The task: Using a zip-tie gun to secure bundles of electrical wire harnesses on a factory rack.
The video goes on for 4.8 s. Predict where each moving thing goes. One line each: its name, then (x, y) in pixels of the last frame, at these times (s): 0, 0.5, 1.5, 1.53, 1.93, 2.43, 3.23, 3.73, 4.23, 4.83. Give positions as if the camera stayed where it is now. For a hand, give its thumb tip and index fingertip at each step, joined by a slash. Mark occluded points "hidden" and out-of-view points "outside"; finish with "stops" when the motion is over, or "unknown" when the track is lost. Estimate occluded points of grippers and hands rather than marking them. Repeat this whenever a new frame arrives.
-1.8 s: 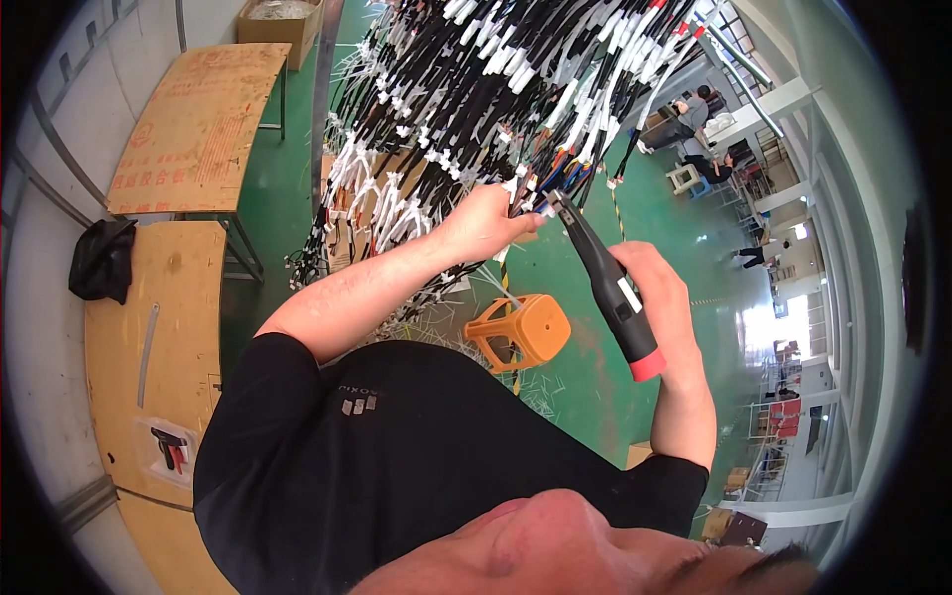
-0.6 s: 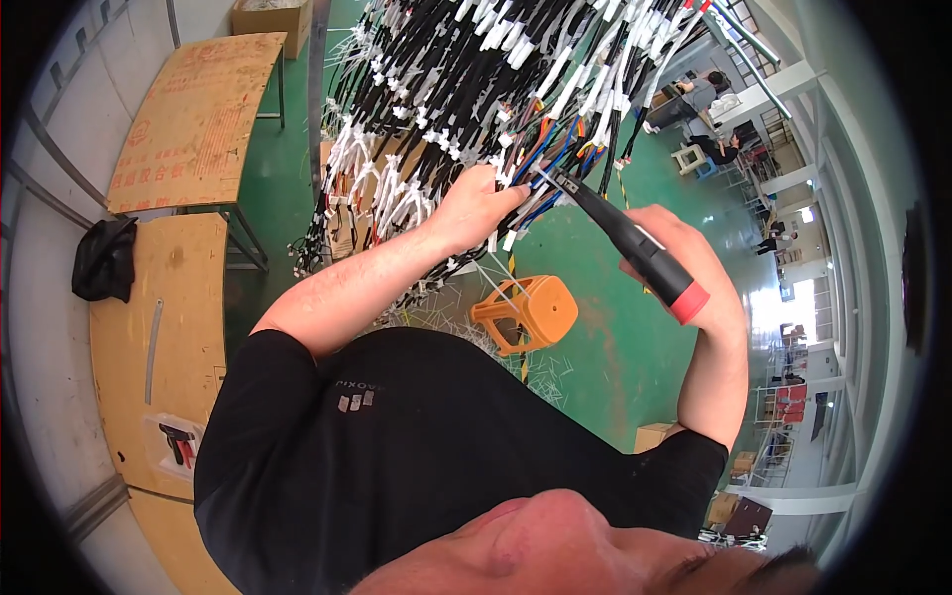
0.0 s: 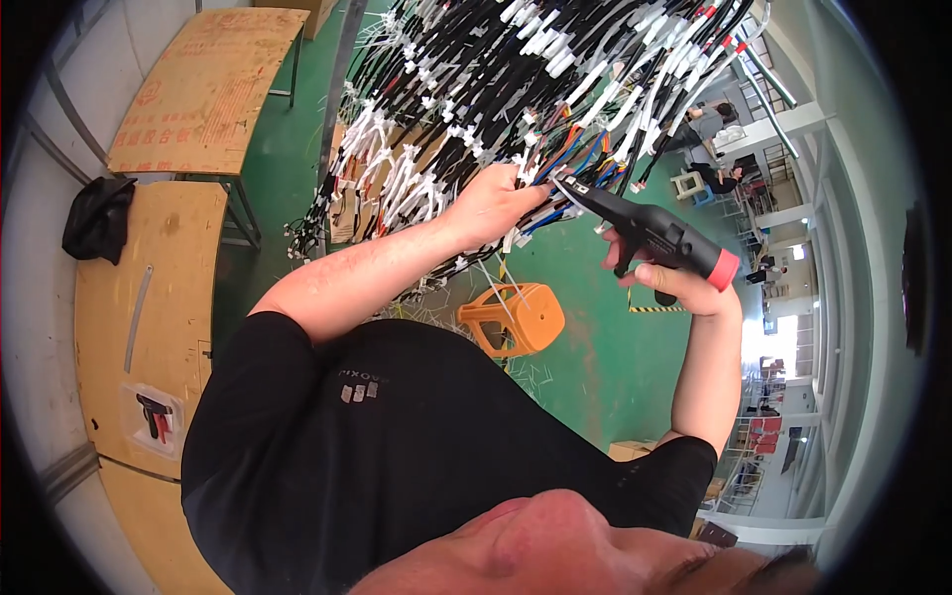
black zip-tie gun with red cap: (660, 237) (688, 247) (626, 271) (620, 269) (586, 271) (555, 299) (525, 320) (508, 316) (522, 319) (532, 394)
bundle of wire harnesses: (559, 158) (563, 156) (568, 155) (569, 155) (566, 152) (529, 175) (430, 175) (404, 204) (443, 224) (452, 260)
left hand: (548, 189)/(561, 191) (548, 188)/(562, 186) (541, 192)/(529, 201) (541, 192)/(529, 202) (536, 189)/(516, 198) (500, 219)/(531, 205) (438, 294)/(455, 267) (416, 337)/(425, 328) (417, 364)/(428, 342) (386, 329)/(388, 352)
right hand: (633, 274)/(616, 228) (649, 278)/(646, 238) (613, 289)/(613, 239) (612, 287)/(613, 239) (601, 270)/(607, 266) (550, 288)/(583, 269) (507, 324)/(519, 303) (492, 328)/(497, 304) (497, 331)/(495, 308) (503, 407)/(519, 369)

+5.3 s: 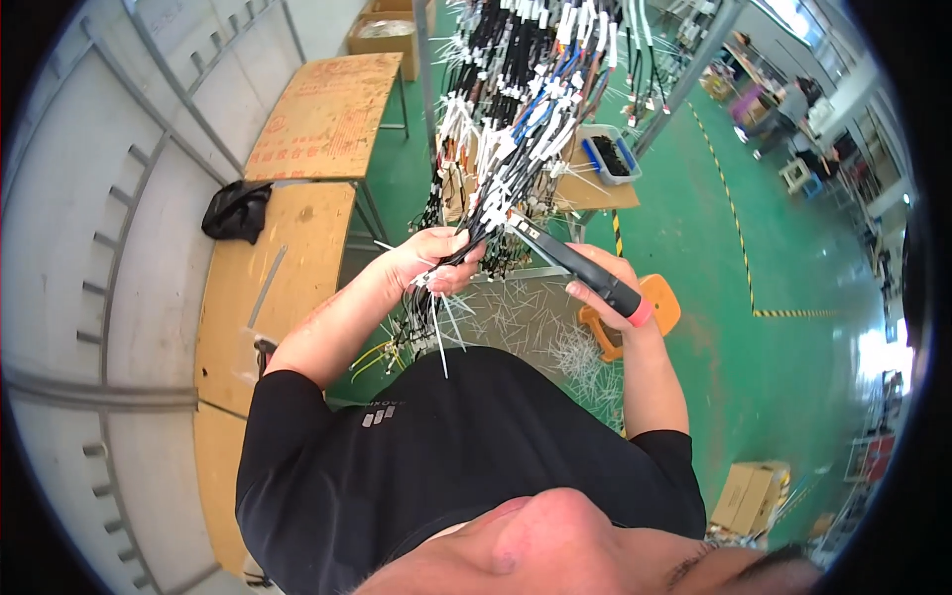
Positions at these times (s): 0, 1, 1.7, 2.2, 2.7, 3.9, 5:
black zip-tie gun with red cap: (586, 271) (600, 291) (598, 281) (571, 296) (592, 290) (591, 295) (579, 308)
bundle of wire harnesses: (515, 161) (536, 164) (538, 166) (539, 170) (540, 171) (541, 171) (528, 166)
left hand: (463, 230)/(465, 260) (488, 244)/(484, 270) (489, 237)/(482, 274) (492, 278)/(531, 265) (484, 258)/(495, 279) (501, 235)/(487, 279) (492, 273)/(518, 250)
right hand: (565, 287)/(564, 246) (583, 294)/(595, 255) (580, 301)/(575, 260) (586, 287)/(580, 261) (582, 292)/(582, 262) (574, 294)/(590, 285) (575, 307)/(572, 280)

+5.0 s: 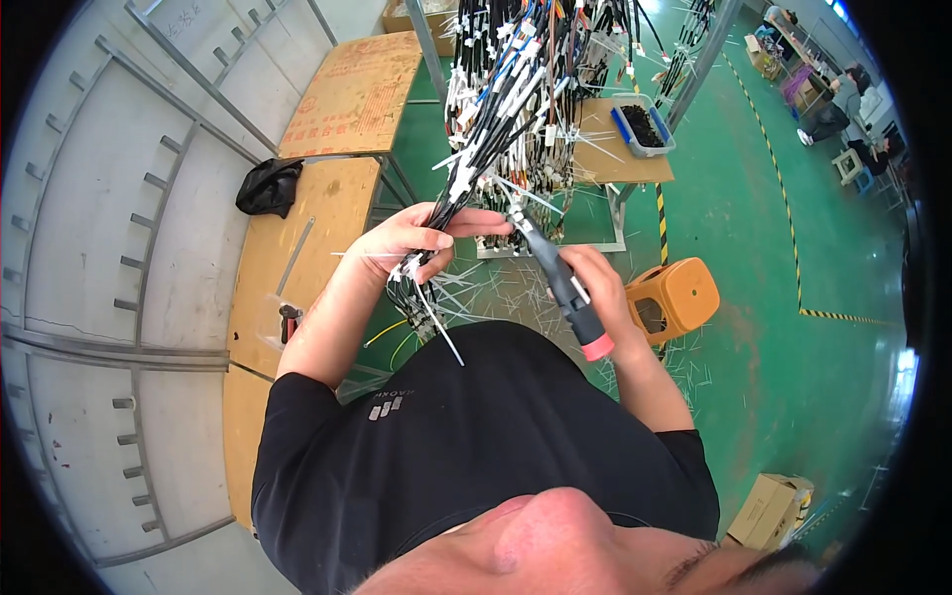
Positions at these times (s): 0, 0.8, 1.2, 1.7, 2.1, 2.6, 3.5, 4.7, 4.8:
black zip-tie gun with red cap: (565, 287) (579, 237) (581, 232) (580, 251) (593, 232) (608, 229) (590, 231) (645, 236) (648, 224)
bundle of wire harnesses: (494, 131) (490, 135) (497, 128) (502, 124) (503, 122) (505, 123) (510, 123) (550, 118) (551, 119)
left hand: (448, 244)/(492, 220) (433, 240)/(440, 252) (431, 241)/(433, 255) (456, 244)/(466, 252) (479, 221)/(480, 206) (467, 210)/(493, 198) (481, 222)/(480, 162) (537, 215)/(560, 206) (541, 216)/(553, 211)
right hand: (562, 285)/(557, 256) (551, 254)/(543, 215) (551, 247)/(541, 208) (552, 256)/(570, 239) (572, 236)/(587, 197) (579, 250)/(579, 209) (566, 244)/(559, 206) (612, 260)/(619, 222) (618, 253)/(622, 214)

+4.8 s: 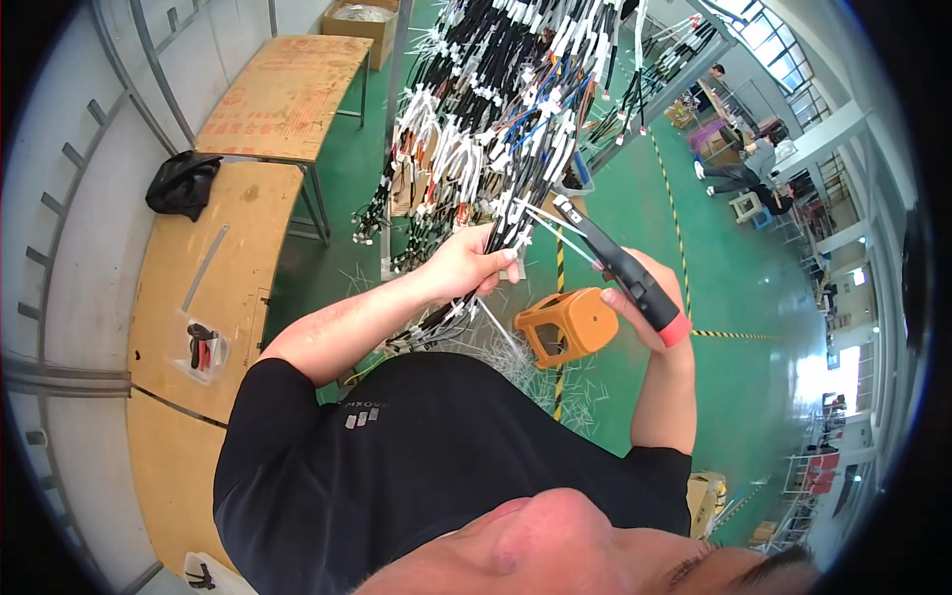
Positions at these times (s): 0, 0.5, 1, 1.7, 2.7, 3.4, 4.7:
black zip-tie gun with red cap: (626, 272) (610, 279) (589, 294) (581, 272) (602, 244) (588, 247) (508, 290)
bundle of wire harnesses: (535, 167) (545, 161) (550, 154) (533, 151) (537, 148) (538, 135) (511, 173)
left hand: (514, 254)/(522, 250) (511, 253)/(516, 255) (497, 249)/(504, 230) (494, 245)/(485, 247) (497, 227)/(485, 225) (493, 229)/(497, 181) (454, 238)/(479, 209)
right hand: (601, 294)/(602, 262) (590, 304)/(586, 254) (592, 295)/(595, 288) (587, 269)/(582, 230) (584, 276)/(580, 243) (565, 275)/(563, 241) (485, 324)/(470, 276)

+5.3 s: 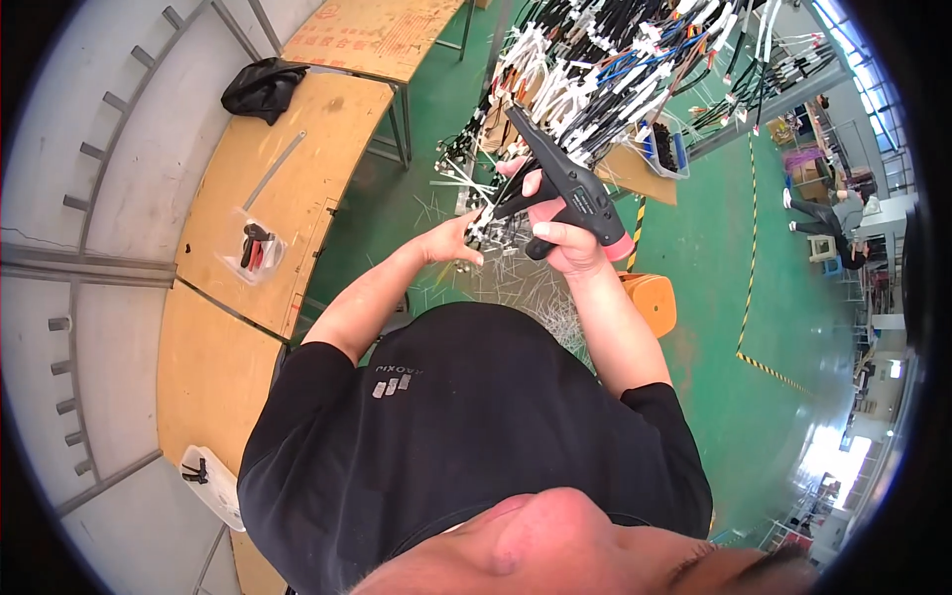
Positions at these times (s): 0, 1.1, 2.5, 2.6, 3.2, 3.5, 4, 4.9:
black zip-tie gun with red cap: (570, 186) (538, 285) (578, 245) (581, 248) (587, 265) (572, 277) (572, 286) (607, 314)
bundle of wire harnesses: (595, 126) (534, 156) (548, 165) (551, 166) (571, 163) (574, 156) (575, 157) (571, 164)
left hand: (484, 263)/(494, 214) (402, 250)/(407, 254) (442, 290)/(401, 201) (443, 292)/(400, 198) (471, 282)/(485, 244) (491, 263)/(493, 255) (509, 272)/(495, 266) (491, 261)/(477, 252)
right hand: (544, 232)/(533, 189) (510, 297)/(529, 258) (531, 266)/(538, 221) (533, 268)/(538, 223) (538, 284)/(546, 244) (522, 291)/(528, 251) (532, 302)/(549, 260) (598, 341)/(596, 287)

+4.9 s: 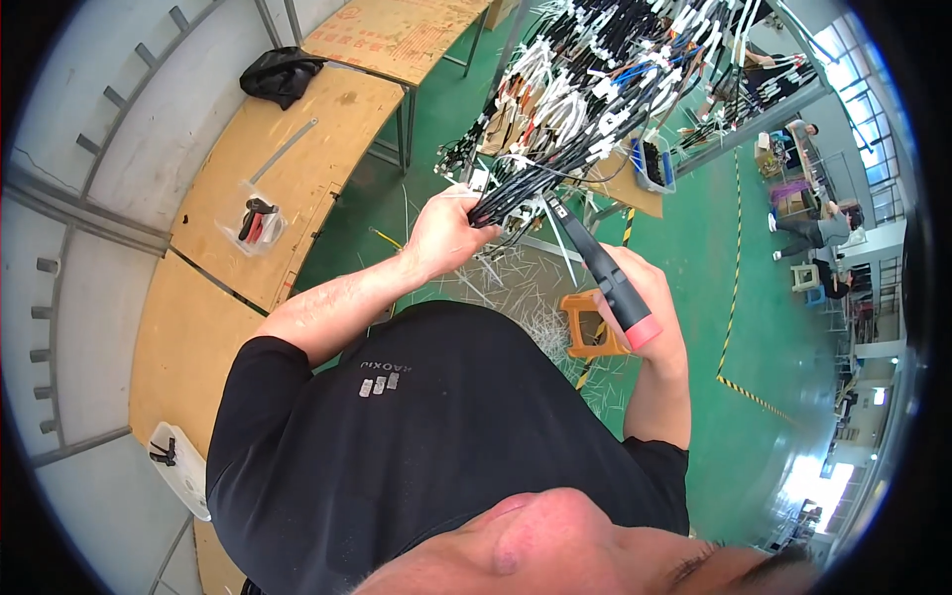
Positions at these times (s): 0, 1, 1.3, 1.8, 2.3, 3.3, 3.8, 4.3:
black zip-tie gun with red cap: (605, 274) (571, 292) (568, 286) (564, 290) (555, 291) (565, 262) (524, 283) (559, 278)
bundle of wire harnesses: (573, 149) (575, 148) (576, 153) (568, 152) (561, 145) (557, 139) (556, 140) (531, 129)
left hand: (495, 233)/(483, 223) (490, 233)/(490, 218) (494, 241)/(495, 223) (492, 241)/(493, 219) (483, 207)/(488, 222) (486, 252)/(500, 231) (508, 250)/(495, 208) (461, 198)/(459, 204)
right hand: (597, 301)/(595, 247) (568, 301)/(575, 252) (561, 297)/(566, 247) (554, 287)/(564, 271) (554, 291)/(566, 261) (527, 292)/(532, 252) (543, 276)/(546, 255) (538, 281)/(550, 247)

